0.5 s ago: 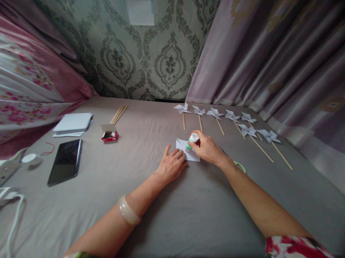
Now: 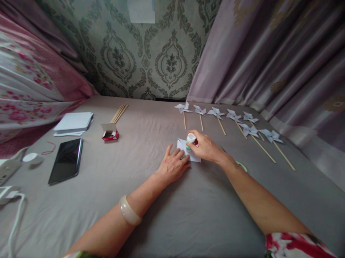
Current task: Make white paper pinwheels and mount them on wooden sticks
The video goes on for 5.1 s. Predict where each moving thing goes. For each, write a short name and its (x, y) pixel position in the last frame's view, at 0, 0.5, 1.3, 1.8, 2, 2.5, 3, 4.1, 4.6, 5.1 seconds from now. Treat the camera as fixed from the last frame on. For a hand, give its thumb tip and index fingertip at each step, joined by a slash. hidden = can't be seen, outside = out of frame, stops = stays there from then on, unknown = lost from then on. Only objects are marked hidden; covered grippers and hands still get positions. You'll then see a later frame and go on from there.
green and white glue stick: (190, 142) (191, 140) (197, 143) (191, 142) (193, 143) (191, 140) (192, 142) (182, 145) (131, 133) (133, 134)
right hand: (188, 144)/(186, 137) (189, 140)/(189, 133) (195, 143)/(195, 136) (190, 146)/(187, 139) (192, 145)/(189, 139) (190, 140)/(189, 133) (191, 144)/(188, 137) (189, 151)/(186, 152) (196, 159)/(195, 158) (196, 161)/(193, 162)

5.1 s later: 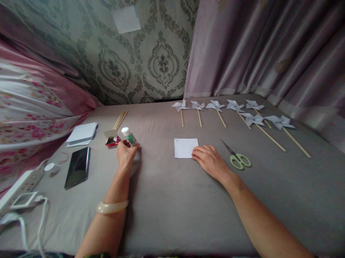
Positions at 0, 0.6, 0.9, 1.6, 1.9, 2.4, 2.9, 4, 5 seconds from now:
left hand: (138, 143)/(131, 141) (189, 166)/(189, 159) (190, 161)/(189, 161) (190, 163)/(187, 165) (189, 162)/(188, 163) (190, 163)/(189, 161) (190, 164)/(190, 161) (189, 164)/(189, 161) (189, 166)/(185, 168)
right hand: (194, 158)/(191, 159) (201, 154)/(198, 158) (198, 160)/(193, 158) (194, 157)/(191, 159) (193, 156)/(194, 154) (193, 155)/(191, 156) (193, 155)/(189, 154) stops

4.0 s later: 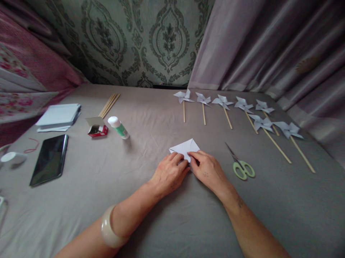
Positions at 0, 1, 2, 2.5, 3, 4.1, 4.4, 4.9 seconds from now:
left hand: (188, 169)/(188, 164) (188, 171)/(182, 172) (174, 153)/(175, 152) (188, 170)/(184, 169) stops
right hand: (193, 158)/(186, 155) (194, 156)/(187, 155) (199, 160)/(194, 159) (193, 168)/(189, 164) (191, 167)/(189, 170) (192, 155)/(188, 154) stops

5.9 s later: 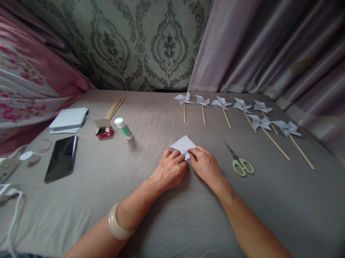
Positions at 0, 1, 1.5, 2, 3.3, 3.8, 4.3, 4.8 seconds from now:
white paper square for a pinwheel: (184, 147) (183, 147) (184, 147) (183, 148) (187, 151) (185, 150) (185, 153) (187, 155)
left hand: (187, 166)/(184, 168) (191, 169)/(189, 159) (192, 169)/(188, 160) (191, 169)/(188, 162) (178, 152)/(176, 156) (181, 156)/(179, 154) (174, 151)/(177, 149) (176, 145)/(180, 143)
right hand: (192, 154)/(186, 154) (192, 152)/(189, 156) (194, 154)/(188, 156) (191, 154)/(192, 158) (208, 148)/(200, 145) (193, 161)/(191, 163) (189, 163)/(188, 165) (191, 170)/(189, 169)

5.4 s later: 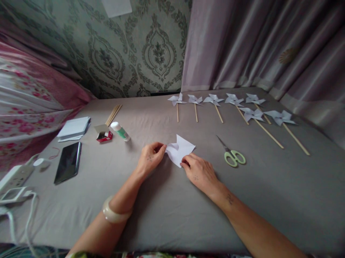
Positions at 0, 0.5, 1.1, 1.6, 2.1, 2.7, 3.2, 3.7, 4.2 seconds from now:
left hand: (166, 146)/(166, 150) (174, 152)/(174, 148) (175, 156)/(178, 153) (175, 158)/(177, 158) (175, 158)/(177, 159) (176, 159)/(178, 156) (175, 159)/(178, 158) (179, 159)/(178, 161) (181, 159)/(180, 160)
right hand: (183, 164)/(182, 165) (183, 163)/(182, 164) (183, 163)/(182, 164) (183, 163)/(183, 165) (186, 156)/(180, 153) (185, 156)/(181, 155) (185, 157)/(180, 155) (191, 150)/(186, 144) (187, 156)/(181, 153)

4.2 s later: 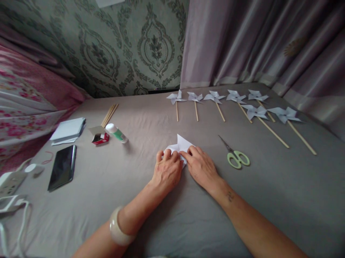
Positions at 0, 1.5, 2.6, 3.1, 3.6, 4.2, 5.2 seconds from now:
green and white glue stick: (117, 134) (117, 134) (121, 125) (176, 147) (199, 140) (185, 143) (177, 145)
white paper square for a pinwheel: (182, 149) (179, 153) (177, 154) (178, 167) (181, 153) (180, 154) (177, 157)
left hand: (182, 161)/(180, 162) (129, 136)/(119, 134) (124, 127)/(122, 130) (185, 152)/(181, 149) (176, 162)/(177, 162) (175, 164)/(175, 165) (175, 163)/(174, 165)
right hand: (188, 158)/(181, 155) (196, 154)/(189, 151) (193, 154)/(187, 152) (183, 157)/(183, 147) (204, 138)/(207, 136) (182, 144)/(185, 137) (174, 149)/(174, 143)

